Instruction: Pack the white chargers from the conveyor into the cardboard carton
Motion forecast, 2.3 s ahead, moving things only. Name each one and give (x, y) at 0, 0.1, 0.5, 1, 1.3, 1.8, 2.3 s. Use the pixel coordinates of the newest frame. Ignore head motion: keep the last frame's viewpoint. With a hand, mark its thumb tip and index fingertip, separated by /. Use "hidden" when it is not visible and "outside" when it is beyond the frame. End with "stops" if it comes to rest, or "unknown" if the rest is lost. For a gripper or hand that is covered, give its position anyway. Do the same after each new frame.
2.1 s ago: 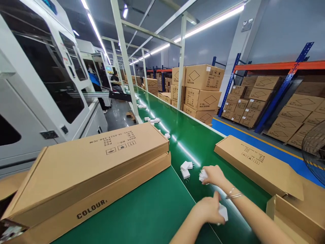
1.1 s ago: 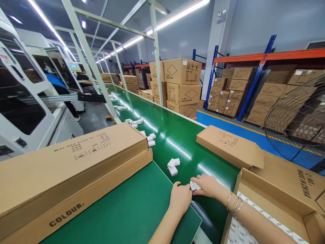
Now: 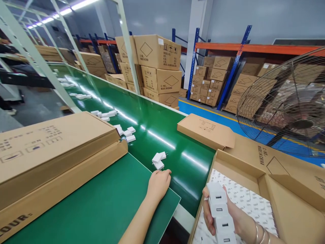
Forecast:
stack of four white chargers: (221, 213) (221, 214) (223, 216) (223, 216) (227, 193) (219, 170) hidden
small bunch of white chargers: (159, 161) (159, 161) (159, 161) (159, 161) (159, 161) (172, 167) (176, 164)
left hand: (168, 173)/(171, 174) (168, 173)/(172, 174) (165, 170)/(169, 169) (160, 168)/(159, 163) (161, 169)/(159, 162) (170, 165)/(164, 163) (170, 168)/(168, 156)
right hand: (222, 186)/(206, 199) (223, 186)/(206, 200) (225, 186)/(206, 201) (224, 187)/(206, 202) (233, 178)/(219, 182) (218, 167)/(216, 168) (180, 168)/(176, 162)

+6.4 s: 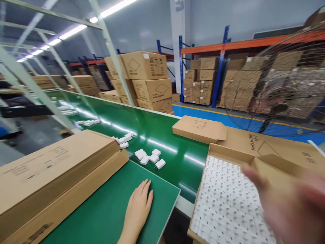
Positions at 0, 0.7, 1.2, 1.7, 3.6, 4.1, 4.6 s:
bunch of three white chargers: (154, 159) (154, 159) (160, 157) (162, 158) (229, 183) (244, 162) (243, 166)
left hand: (152, 191)/(151, 182) (150, 181)/(152, 175) (156, 164)/(164, 161) (159, 165)/(161, 162) unknown

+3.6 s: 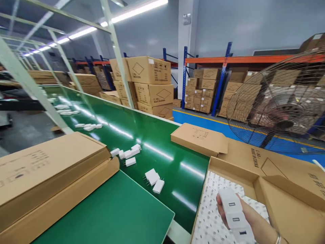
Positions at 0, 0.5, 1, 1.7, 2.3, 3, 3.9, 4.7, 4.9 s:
bunch of three white chargers: (235, 216) (248, 183) (246, 187) (248, 190) (248, 190) hidden hidden hidden hidden
bunch of three white chargers: (154, 180) (154, 180) (154, 180) (154, 180) (170, 191) (170, 189) (175, 188) (180, 193) (191, 194)
right hand: (224, 195)/(218, 203) (247, 181)/(247, 175) (247, 187)/(246, 184) (242, 184)/(238, 181) (244, 183)/(239, 184) (170, 190)/(166, 185) (183, 193)/(179, 184) (176, 186)/(175, 188) (189, 177)/(183, 184)

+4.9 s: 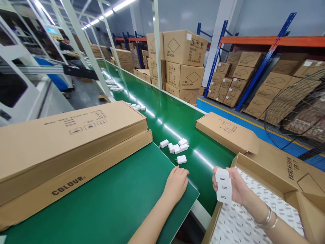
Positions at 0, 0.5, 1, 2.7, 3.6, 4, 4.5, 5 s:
bunch of three white chargers: (223, 186) (238, 194) (241, 168) hidden hidden hidden hidden hidden
bunch of four white chargers: (180, 150) (180, 150) (180, 150) (215, 152) (220, 164) (223, 164) (267, 176) (284, 181)
pair of white chargers: (166, 144) (166, 144) (166, 144) (166, 144) (198, 158) (197, 162) (200, 166) (209, 171)
left hand: (185, 175)/(190, 176) (186, 175)/(190, 176) (186, 175)/(190, 175) (197, 165)/(198, 166) (191, 168)/(184, 168) (190, 173)/(190, 168) (194, 185)/(198, 171) (195, 174)/(197, 173)
right hand: (223, 168)/(215, 174) (239, 173)/(229, 179) (241, 162)/(238, 166) (216, 162)/(210, 157) (202, 176)/(202, 164) (204, 170)/(205, 165) (246, 175)/(229, 182) (250, 181)/(232, 189)

